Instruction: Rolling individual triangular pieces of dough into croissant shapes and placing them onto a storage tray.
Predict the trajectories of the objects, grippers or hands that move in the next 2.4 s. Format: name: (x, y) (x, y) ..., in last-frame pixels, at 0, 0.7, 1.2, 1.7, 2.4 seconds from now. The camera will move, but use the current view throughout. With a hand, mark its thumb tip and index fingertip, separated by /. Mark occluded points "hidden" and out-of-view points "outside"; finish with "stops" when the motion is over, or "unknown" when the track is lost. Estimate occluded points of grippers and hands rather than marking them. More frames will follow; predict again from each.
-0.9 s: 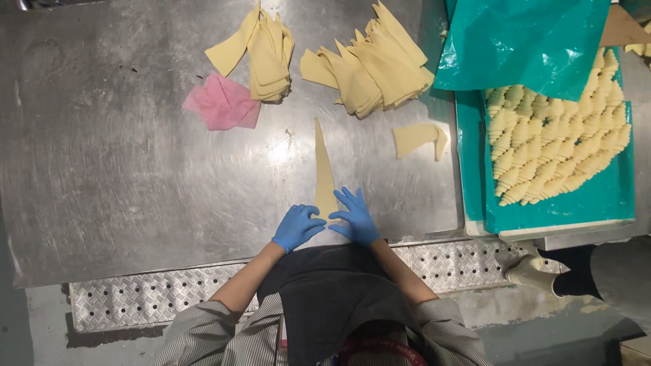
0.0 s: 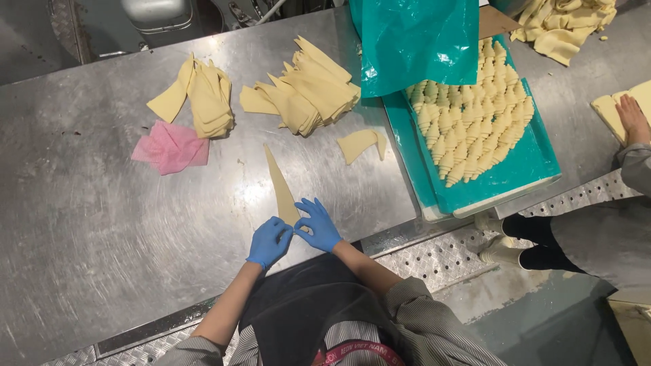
left hand: (292, 233)/(290, 230) (282, 256)/(290, 242) (290, 249)/(296, 234) (288, 230)/(287, 210) (292, 246)/(295, 224)
right hand: (295, 231)/(297, 228) (308, 248)/(300, 233) (310, 247)/(299, 228) (300, 230)/(293, 209) (302, 234)/(293, 217)

